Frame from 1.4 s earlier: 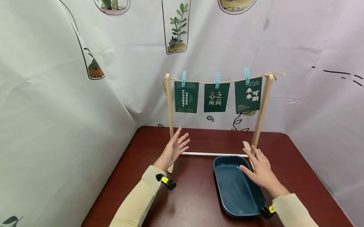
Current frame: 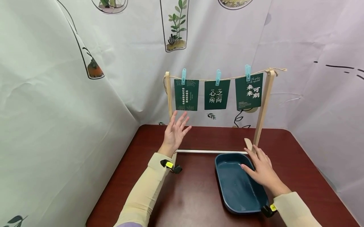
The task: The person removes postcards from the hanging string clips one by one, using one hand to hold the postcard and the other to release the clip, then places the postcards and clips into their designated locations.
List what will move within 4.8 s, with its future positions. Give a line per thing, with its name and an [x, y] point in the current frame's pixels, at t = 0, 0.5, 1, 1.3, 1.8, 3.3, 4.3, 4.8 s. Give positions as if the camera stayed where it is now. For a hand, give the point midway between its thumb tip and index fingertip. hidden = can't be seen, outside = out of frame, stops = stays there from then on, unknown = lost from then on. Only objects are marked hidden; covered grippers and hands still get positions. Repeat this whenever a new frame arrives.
left hand: [172, 114] [172, 112] [173, 113] [175, 106] [175, 98] [175, 94] stops
right hand: [242, 159] [243, 160] [241, 160] [241, 161] [240, 161] [194, 80] [179, 69] [181, 66]

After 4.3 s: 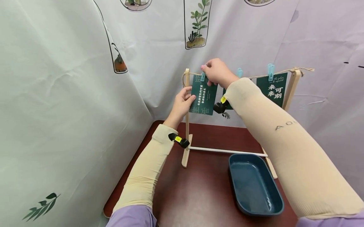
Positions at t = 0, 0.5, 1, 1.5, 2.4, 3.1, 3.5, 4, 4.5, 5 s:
green postcard with small vertical text: [203, 96] [205, 96] [205, 98] [204, 100] [204, 115] [207, 138] [205, 154] [200, 172] [198, 177] [197, 179]
light blue clothespin: [203, 75] [204, 73] [206, 63] [210, 66] [222, 104] [231, 133] [237, 144] [238, 157] [238, 166] [237, 169]
left hand: [193, 91] [194, 91] [194, 94] [194, 97] [194, 112] [198, 135] [195, 151] [193, 166] [191, 171] [191, 175]
right hand: [199, 66] [201, 64] [203, 53] [205, 57] [218, 102] [227, 131] [235, 144] [238, 160] [239, 169] [237, 171]

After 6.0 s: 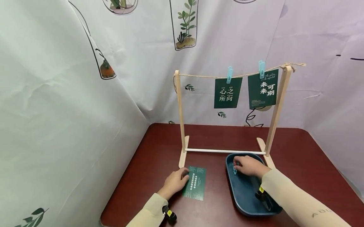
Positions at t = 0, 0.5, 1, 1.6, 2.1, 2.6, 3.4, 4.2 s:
left hand: [187, 176] [197, 157] [207, 133] [211, 102] [215, 90] [217, 93] stops
right hand: [234, 169] [234, 169] [239, 169] [239, 166] [241, 166] [239, 167] [236, 130] [234, 67]

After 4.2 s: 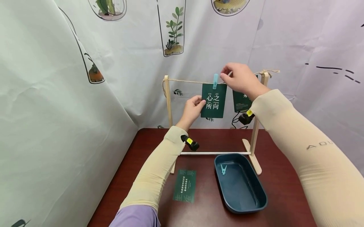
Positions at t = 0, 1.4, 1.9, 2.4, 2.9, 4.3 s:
green postcard reading 心之所向: [213, 100] [213, 100] [212, 104] [209, 109] [206, 123] [193, 169]
light blue clothespin: [215, 81] [215, 81] [215, 74] [215, 67] [220, 95] [232, 155]
left hand: [204, 99] [204, 98] [203, 101] [198, 100] [199, 122] [187, 170]
right hand: [219, 73] [212, 72] [213, 65] [213, 59] [217, 90] [232, 156]

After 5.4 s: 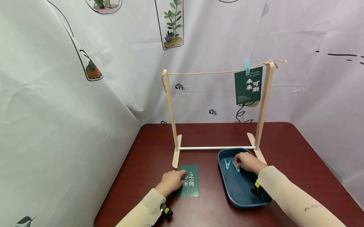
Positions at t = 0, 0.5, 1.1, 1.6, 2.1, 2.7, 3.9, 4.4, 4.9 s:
left hand: [183, 182] [182, 182] [182, 181] [181, 179] [180, 176] [205, 145] [237, 94] [243, 95] [239, 95]
right hand: [236, 168] [235, 167] [236, 166] [234, 167] [234, 166] [236, 146] [242, 141] [241, 141] [242, 135]

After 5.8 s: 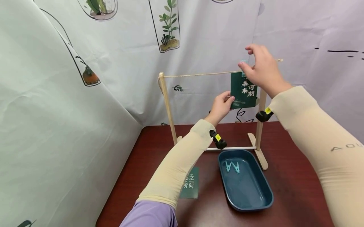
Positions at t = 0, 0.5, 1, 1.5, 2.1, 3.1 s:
green postcard reading 未来可期: [243, 90] [244, 90] [243, 91] [240, 96] [229, 108] [199, 153]
light blue clothespin: [243, 71] [244, 68] [242, 63] [238, 62] [234, 84] [233, 128]
left hand: [235, 95] [235, 95] [234, 96] [230, 98] [219, 105] [189, 157]
right hand: [242, 54] [239, 60] [236, 58] [232, 49] [228, 79] [232, 130]

